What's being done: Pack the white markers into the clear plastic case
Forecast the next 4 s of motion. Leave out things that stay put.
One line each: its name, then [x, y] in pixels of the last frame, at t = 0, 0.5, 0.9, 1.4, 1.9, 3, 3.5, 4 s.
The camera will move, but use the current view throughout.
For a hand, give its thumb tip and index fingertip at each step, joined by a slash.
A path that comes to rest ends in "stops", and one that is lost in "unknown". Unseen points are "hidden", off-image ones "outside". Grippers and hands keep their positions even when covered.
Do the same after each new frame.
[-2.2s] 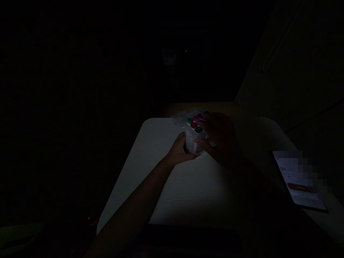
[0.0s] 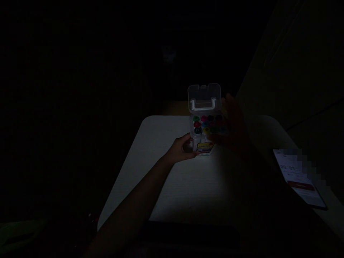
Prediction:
right hand: [207, 139]/[227, 96] [210, 139]/[223, 93] [206, 137]/[214, 103] [207, 136]/[203, 119] [201, 140]/[204, 119] [209, 134]/[205, 116] stops

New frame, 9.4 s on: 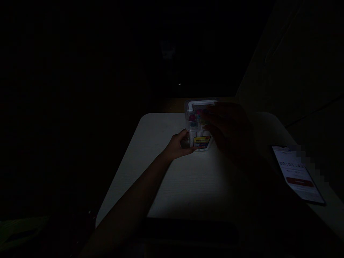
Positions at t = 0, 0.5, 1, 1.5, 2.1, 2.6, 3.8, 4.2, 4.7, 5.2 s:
right hand: [207, 125]/[198, 115] [207, 125]/[199, 115] [205, 126]/[205, 118] [205, 126]/[206, 122] [205, 126]/[205, 121] [205, 126]/[205, 121] [204, 129]/[205, 125] [203, 136]/[207, 131] [204, 131]/[207, 130] [204, 132]/[204, 126]

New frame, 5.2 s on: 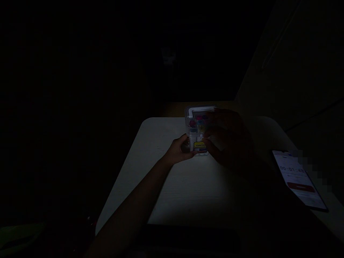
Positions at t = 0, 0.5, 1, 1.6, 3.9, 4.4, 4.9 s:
clear plastic marker case: [200, 131] [200, 132] [201, 133] [200, 134] [205, 134] stops
left hand: [197, 154]/[195, 141] [196, 155]/[194, 141] [197, 156]/[195, 142] [197, 157]/[196, 142] [200, 158]/[200, 140] [200, 157]/[199, 141] [202, 160]/[199, 140]
right hand: [207, 138]/[206, 133] [211, 137]/[211, 111] [211, 137]/[211, 112] [210, 136]/[211, 112] [205, 136]/[209, 113] [207, 136]/[214, 113] [203, 140]/[198, 123]

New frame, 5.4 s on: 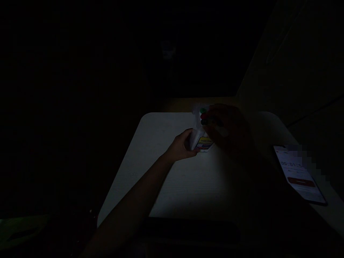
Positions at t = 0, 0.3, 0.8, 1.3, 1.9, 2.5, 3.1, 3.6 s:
clear plastic marker case: [204, 130] [202, 130] [199, 130] [197, 132] [196, 133] stops
left hand: [200, 151]/[198, 132] [195, 149]/[193, 127] [189, 141]/[181, 125] [184, 137]/[181, 125] [183, 130]/[180, 126] [180, 129]/[180, 126] stops
right hand: [204, 129]/[205, 116] [216, 118]/[216, 113] [224, 123]/[222, 119] [225, 123]/[218, 124] [222, 123]/[218, 126] [220, 125]/[217, 126] stops

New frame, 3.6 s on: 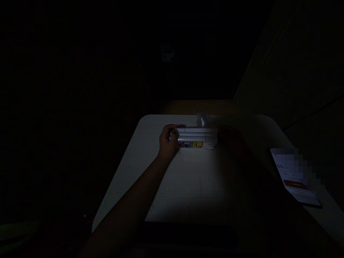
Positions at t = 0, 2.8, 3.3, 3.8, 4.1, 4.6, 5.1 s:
left hand: [176, 131]/[177, 128] [169, 132]/[171, 129] stops

